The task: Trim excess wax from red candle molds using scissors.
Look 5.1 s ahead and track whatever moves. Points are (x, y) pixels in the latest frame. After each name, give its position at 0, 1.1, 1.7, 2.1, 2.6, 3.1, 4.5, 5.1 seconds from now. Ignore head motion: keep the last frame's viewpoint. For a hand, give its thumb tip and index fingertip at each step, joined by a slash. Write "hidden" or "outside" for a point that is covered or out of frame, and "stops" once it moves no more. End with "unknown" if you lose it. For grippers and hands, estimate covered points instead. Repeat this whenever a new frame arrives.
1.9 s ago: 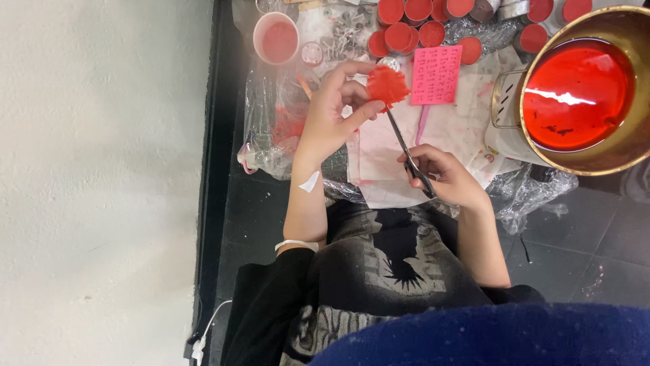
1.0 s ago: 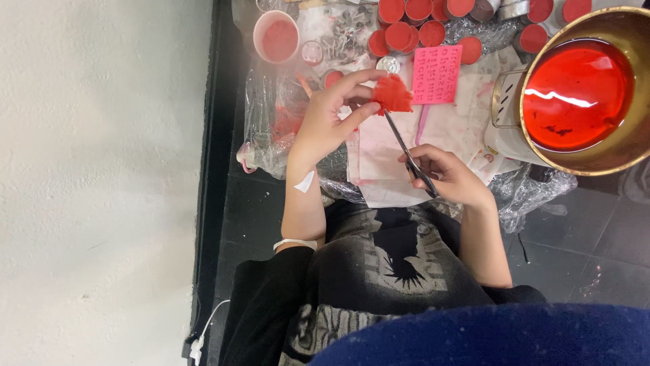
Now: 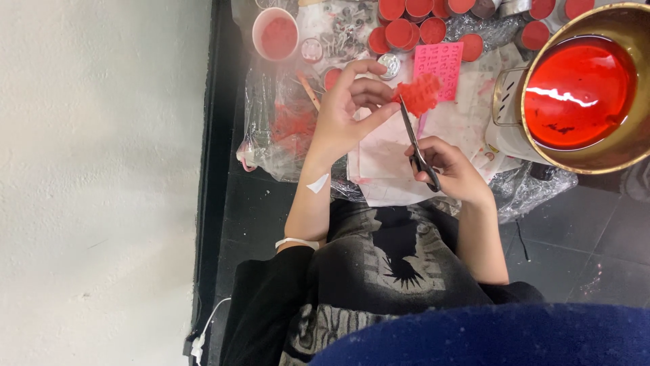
black-handled scissors: (415, 144) (414, 145) (412, 148) (408, 144) (409, 141) (412, 141) (410, 148) (400, 128)
red molded wax sheet: (417, 95) (400, 97) (396, 103) (391, 99) (389, 88) (394, 84) (376, 83) (372, 81)
left hand: (395, 109)/(382, 72) (386, 106)/(386, 90) (385, 108)/(390, 96) (379, 105)/(380, 83) (299, 51)/(290, 40) (390, 103)/(381, 51) (381, 101)/(383, 74) (379, 101)/(377, 71)
right hand: (416, 181)/(411, 155) (413, 179)/(411, 155) (412, 181)/(407, 158) (407, 177)/(408, 153) (407, 172)/(409, 149) (410, 174)/(410, 151) (411, 184)/(406, 157) (407, 139)/(402, 113)

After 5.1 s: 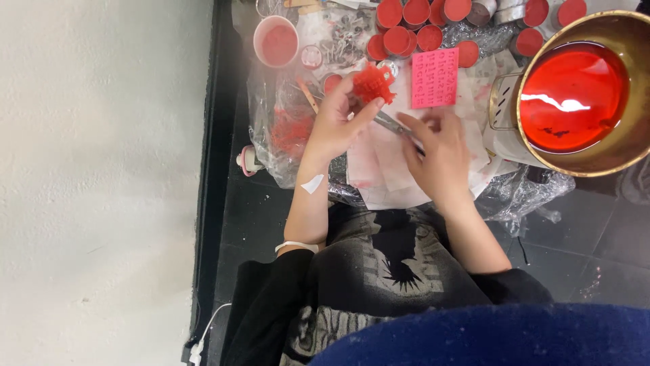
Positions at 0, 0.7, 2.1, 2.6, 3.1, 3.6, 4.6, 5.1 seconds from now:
black-handled scissors: (400, 130) (413, 139) stops
red molded wax sheet: (373, 84) (389, 94) (400, 78) (400, 78) (400, 78) (400, 78) (394, 82) (395, 90)
left hand: (379, 104)/(377, 75) (396, 110)/(393, 92) (407, 120)/(411, 100) (405, 119)/(404, 105) (407, 113)/(405, 101) (404, 113)/(408, 102) (389, 91)/(383, 76) (389, 105)/(386, 84)
right hand: (407, 141)/(402, 116) (403, 109)/(406, 102) (419, 107)/(417, 110) (416, 113)/(415, 109) (414, 113)/(424, 101) (415, 114)/(428, 102) (484, 126)/(487, 116) (410, 107)/(412, 100)

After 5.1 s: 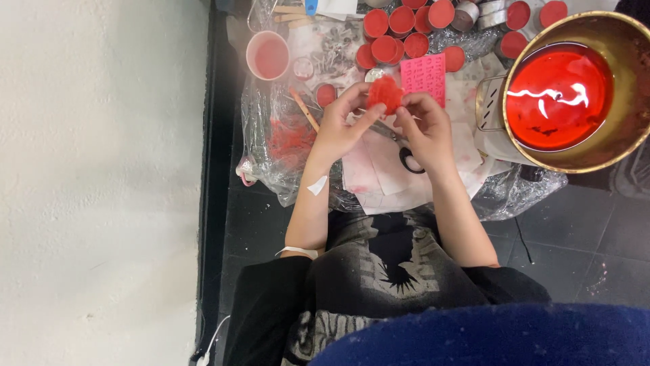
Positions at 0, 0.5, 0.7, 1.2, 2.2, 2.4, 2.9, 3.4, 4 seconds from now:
black-handled scissors: (398, 138) (398, 138) (398, 138) (391, 146) (390, 136) (390, 137) (390, 137) (390, 138) (472, 126)
red molded wax sheet: (385, 95) (384, 102) (378, 105) (369, 92) (366, 96) (367, 98) (370, 100) (369, 106) (374, 111)
left hand: (380, 109)/(376, 89) (382, 110)/(380, 98) (378, 109)/(376, 92) (366, 98)/(360, 88) (364, 103)/(356, 89) (367, 106)/(359, 92) (368, 109)/(364, 93) (368, 114)/(365, 99) (378, 116)/(375, 104)
right hand: (401, 110)/(402, 104) (397, 117)/(402, 107) (403, 128)/(407, 117) (406, 170)/(406, 144) (386, 167)/(378, 137) (387, 167)/(377, 140) (388, 169)/(380, 145) (389, 169)/(381, 148) (440, 166)/(435, 127)

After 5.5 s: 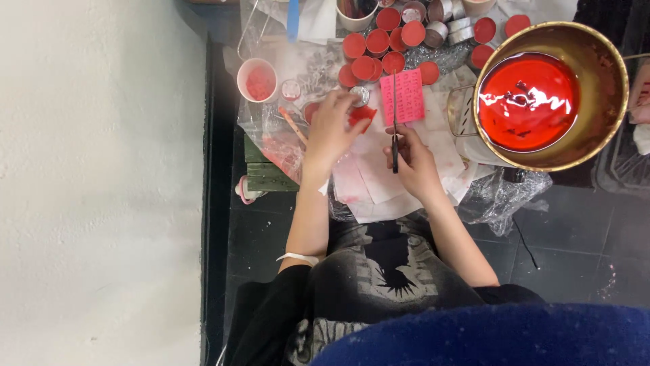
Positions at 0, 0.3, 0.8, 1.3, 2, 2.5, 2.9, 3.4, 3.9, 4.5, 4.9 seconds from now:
black-handled scissors: (395, 124) (396, 122) (397, 122) (421, 103) (409, 114) (372, 141) (375, 141) (375, 143) (376, 144) (372, 145) (370, 150)
red molded wax sheet: (363, 117) (361, 115) (371, 123) (380, 113) (357, 103) (355, 108) (357, 109) (356, 108) (356, 104) (349, 97) (340, 96)
left hand: (366, 121)/(358, 99) (362, 127)/(352, 90) (365, 121)/(358, 107) (367, 125)/(365, 102) (356, 112)/(353, 103) (363, 116)/(356, 99) (364, 116)/(357, 104) (361, 115)/(358, 102) (358, 110)/(358, 97) (351, 105)/(342, 81) (342, 103)/(331, 85)
right hand: (385, 151)/(390, 131) (386, 149)/(388, 130) (386, 148)/(384, 132) (390, 126)/(400, 108) (393, 135)/(394, 113) (358, 174)/(362, 150) (368, 178)/(362, 154) (369, 180)/(364, 158) (367, 180)/(365, 161) (365, 181)/(363, 162) (365, 186)/(362, 167)

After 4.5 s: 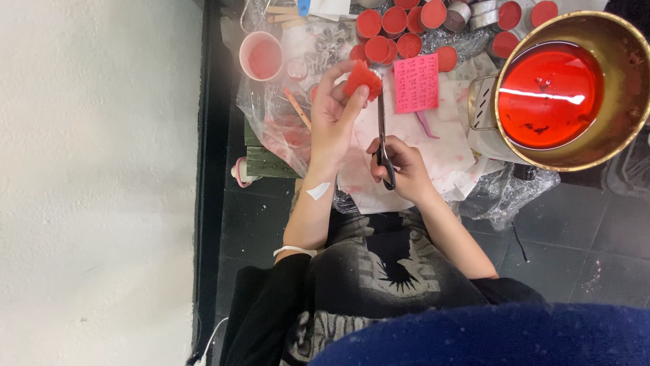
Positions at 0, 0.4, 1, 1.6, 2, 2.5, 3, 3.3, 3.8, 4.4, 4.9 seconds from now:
black-handled scissors: (382, 135) (379, 140) (381, 142) (375, 147) (373, 148) (371, 148) (372, 149) (372, 151) (373, 151) stops
red molded wax sheet: (363, 81) (353, 80) (357, 84) (346, 90) (342, 92) (348, 89) (349, 91) (355, 91) (368, 96) (370, 99) (376, 96)
left hand: (364, 91)/(355, 64) (354, 88)/(343, 68) (360, 92)/(348, 71) (349, 102)/(346, 79) (345, 104)/(340, 76) (348, 102)/(336, 67) (351, 104)/(339, 71) (348, 101)/(337, 68) (349, 102)/(348, 91) (348, 98)/(352, 95) (358, 114)/(350, 97)
right hand: (373, 173)/(371, 152) (372, 177)/(369, 157) (374, 179)/(369, 157) (373, 183)/(368, 162) (372, 185)/(368, 165) (371, 186)/(365, 164) (372, 185)/(366, 165) (373, 188)/(368, 168) (373, 187)/(367, 166) (375, 187)/(369, 166) (376, 185)/(372, 162)

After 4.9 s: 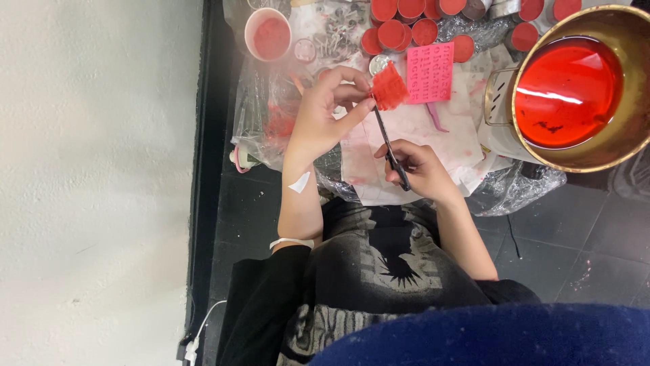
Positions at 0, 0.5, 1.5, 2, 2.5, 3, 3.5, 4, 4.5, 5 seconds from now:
red molded wax sheet: (389, 87) (380, 86) hidden hidden (335, 80) (346, 77) (363, 76) (371, 85) (375, 89) (378, 92)
left hand: (370, 106)/(363, 88) (371, 102)/(363, 70) (357, 103)/(355, 79) (354, 99)/(347, 83) (300, 65)/(293, 50) (346, 81)/(340, 72) (366, 90)/(358, 67) (373, 96)/(372, 79) (382, 96)/(378, 76) (386, 97)/(379, 79)
right hand: (384, 180)/(380, 156) (384, 179)/(379, 156) (387, 180)/(384, 158) (387, 174)/(386, 153) (384, 170)/(384, 150) (388, 166)/(385, 145) (383, 175)/(382, 151) (386, 178)/(385, 155) (393, 178)/(384, 153) (396, 181)/(383, 155)

